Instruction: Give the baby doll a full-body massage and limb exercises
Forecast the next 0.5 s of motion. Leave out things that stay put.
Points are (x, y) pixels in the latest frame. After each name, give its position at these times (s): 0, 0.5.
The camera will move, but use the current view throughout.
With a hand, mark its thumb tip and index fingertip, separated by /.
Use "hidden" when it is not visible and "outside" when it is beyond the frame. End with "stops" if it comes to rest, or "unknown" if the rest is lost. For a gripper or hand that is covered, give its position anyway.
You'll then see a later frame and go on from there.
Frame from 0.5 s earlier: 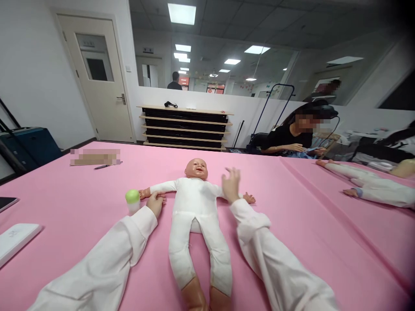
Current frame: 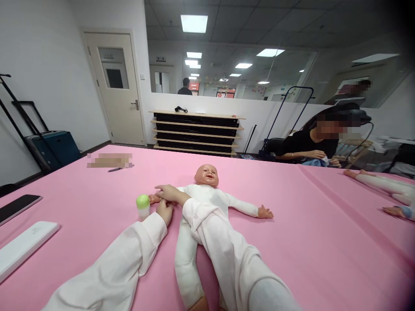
left hand: (171, 206)/(173, 201) (158, 191)/(151, 187)
right hand: (156, 194)/(154, 189) (164, 183)/(160, 180)

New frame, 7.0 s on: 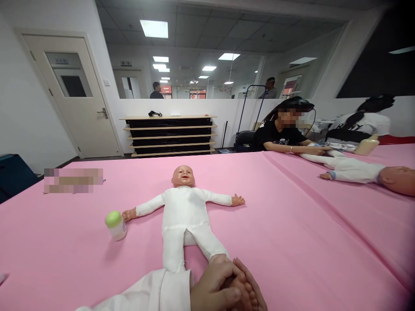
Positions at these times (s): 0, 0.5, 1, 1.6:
left hand: (242, 288)/(245, 288) outside/(240, 293) outside (160, 265)/(152, 248)

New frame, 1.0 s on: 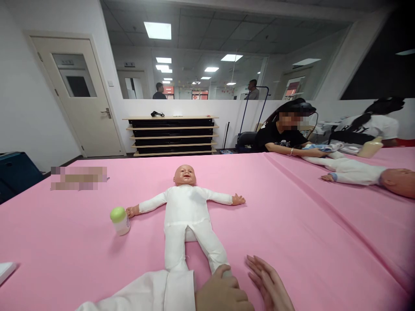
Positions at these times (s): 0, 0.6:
left hand: outside (163, 258)/(155, 242)
right hand: (258, 272)/(252, 259) (221, 236)/(207, 245)

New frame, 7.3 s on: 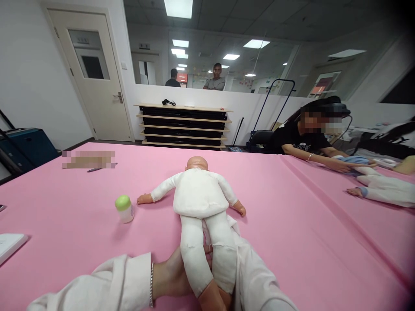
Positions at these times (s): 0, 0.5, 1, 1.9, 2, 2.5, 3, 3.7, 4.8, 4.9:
small bottle with green cap: (124, 209) (124, 209) (124, 209) (125, 209) (126, 208) (155, 228) (146, 217) (137, 216) stops

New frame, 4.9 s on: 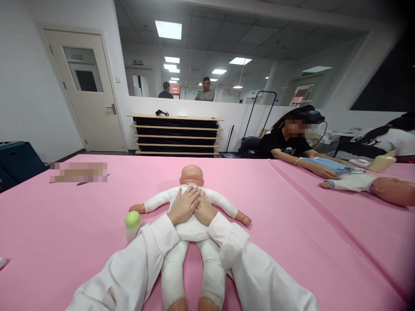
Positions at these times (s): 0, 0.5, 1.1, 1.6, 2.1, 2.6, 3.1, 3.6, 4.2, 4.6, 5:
left hand: (199, 200)/(201, 190) (175, 197)/(172, 189) (171, 197)/(169, 182) (177, 198)/(181, 190) (162, 198)/(161, 191) (194, 202)/(195, 188) (198, 213)/(198, 197) (180, 214)/(183, 203) (192, 232)/(193, 209) (184, 229)/(188, 215) (167, 203)/(170, 204)
right hand: (188, 204)/(185, 191) (212, 200)/(215, 192) (211, 203)/(210, 190) (207, 203)/(204, 193) (223, 203)/(227, 197) (193, 203)/(189, 190) (191, 214)/(189, 198) (204, 224)/(203, 207) (188, 232)/(188, 208) (202, 230)/(200, 214) (212, 205)/(208, 203)

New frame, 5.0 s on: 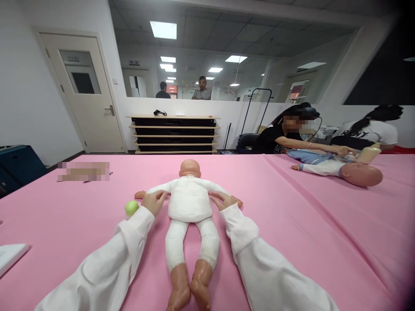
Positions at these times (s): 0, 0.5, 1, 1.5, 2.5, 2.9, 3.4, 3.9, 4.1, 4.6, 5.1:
left hand: (169, 193)/(171, 194) (192, 186)/(195, 181) (189, 187)/(186, 180) (161, 188)/(155, 184) (168, 189)/(163, 183) (171, 186)/(165, 178) (182, 201)/(184, 191) (172, 191)/(172, 184) (186, 189)/(190, 182) (185, 187)/(180, 180) (161, 187)/(156, 182)
right hand: (208, 194)/(205, 193) (189, 189)/(187, 181) (196, 190)/(206, 183) (213, 190)/(221, 185) (212, 190)/(217, 184) (205, 187)/(209, 178) (194, 204)/(193, 191) (209, 193)/(204, 190) (194, 190)/(188, 185) (195, 189)/(200, 180) (216, 188)/(221, 186)

